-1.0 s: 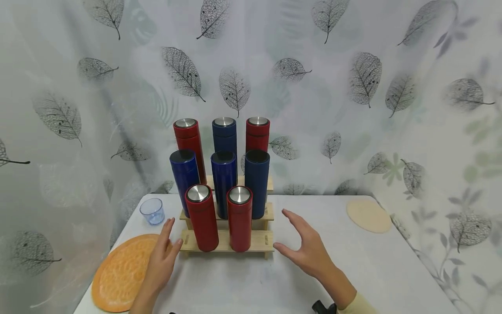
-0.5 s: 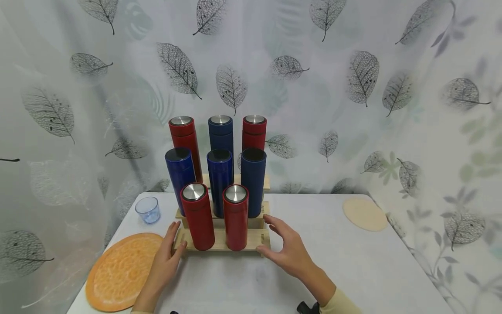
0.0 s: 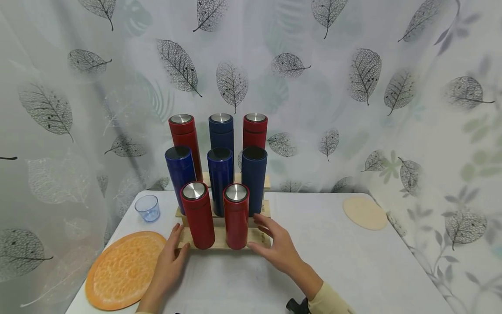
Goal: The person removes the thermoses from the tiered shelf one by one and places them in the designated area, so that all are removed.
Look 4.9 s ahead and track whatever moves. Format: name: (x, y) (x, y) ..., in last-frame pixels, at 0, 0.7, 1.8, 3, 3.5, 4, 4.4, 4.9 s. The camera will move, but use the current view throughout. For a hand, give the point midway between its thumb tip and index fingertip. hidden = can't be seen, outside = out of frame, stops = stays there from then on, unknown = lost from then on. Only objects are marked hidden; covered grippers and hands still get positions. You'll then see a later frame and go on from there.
red thermos with silver lid: (236, 218) (236, 217) (238, 218) (267, 214) (280, 211) (289, 205) (293, 203) (294, 201)
right hand: (252, 229) (243, 227) (240, 228) (268, 223) (281, 221) (290, 214) (294, 212) (294, 210)

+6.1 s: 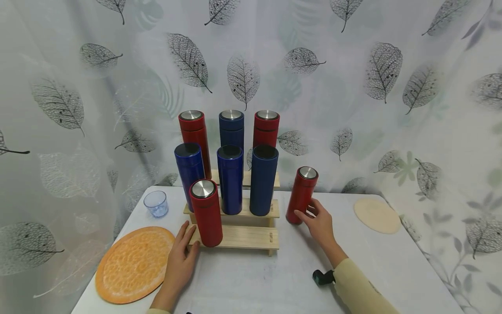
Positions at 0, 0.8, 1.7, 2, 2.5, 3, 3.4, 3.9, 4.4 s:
right hand: (302, 204) (301, 203) (306, 203) (309, 208) (310, 213) (307, 208) (287, 210) (265, 216) (246, 218)

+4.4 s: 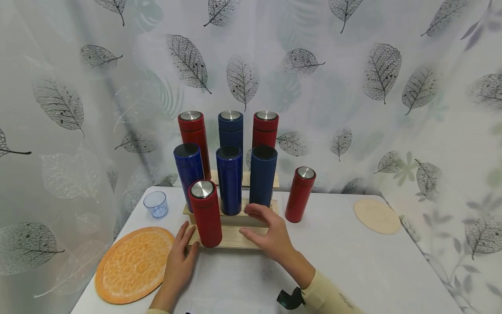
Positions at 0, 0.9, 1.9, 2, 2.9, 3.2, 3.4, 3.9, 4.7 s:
red thermos with silver lid: (206, 215) (206, 215) (206, 215) (205, 215) (210, 217) (217, 217) (223, 217) (236, 219) (265, 214)
right hand: (245, 219) (224, 223) (212, 223) (212, 223) (216, 224) (222, 225) (228, 226) (241, 227) (267, 223)

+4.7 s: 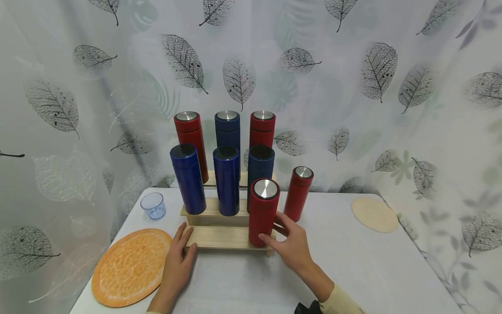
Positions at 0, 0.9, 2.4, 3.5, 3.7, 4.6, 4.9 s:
red thermos with silver lid: (263, 214) (290, 209) (327, 197) (324, 195) stops
right hand: (265, 223) (292, 219) (329, 205) (327, 202) stops

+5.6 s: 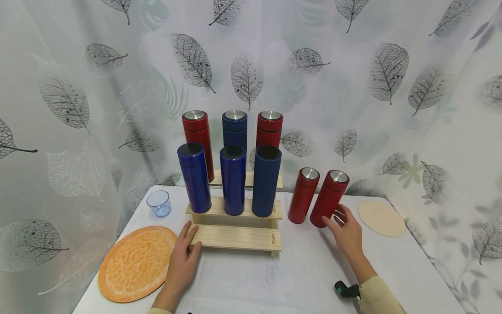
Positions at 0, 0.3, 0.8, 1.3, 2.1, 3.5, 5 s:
right hand: (332, 209) (334, 212) (331, 211) (323, 209) (303, 199) (277, 187) (270, 186)

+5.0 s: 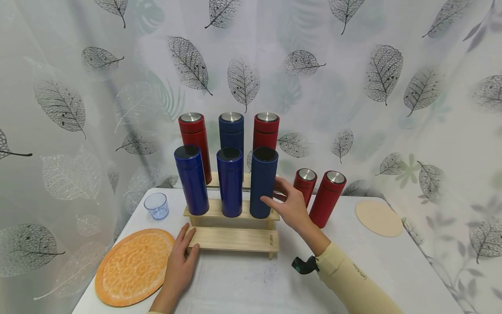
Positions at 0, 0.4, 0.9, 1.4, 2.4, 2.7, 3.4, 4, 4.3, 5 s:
matte navy thermos with black lid: (263, 183) (263, 183) (267, 185) (278, 187) (304, 193) (313, 194) (332, 194) (347, 196) (353, 196) (361, 196)
right hand: (267, 187) (267, 187) (270, 189) (282, 192) (308, 199) (317, 199) (334, 201) (349, 202) (355, 201) (363, 201)

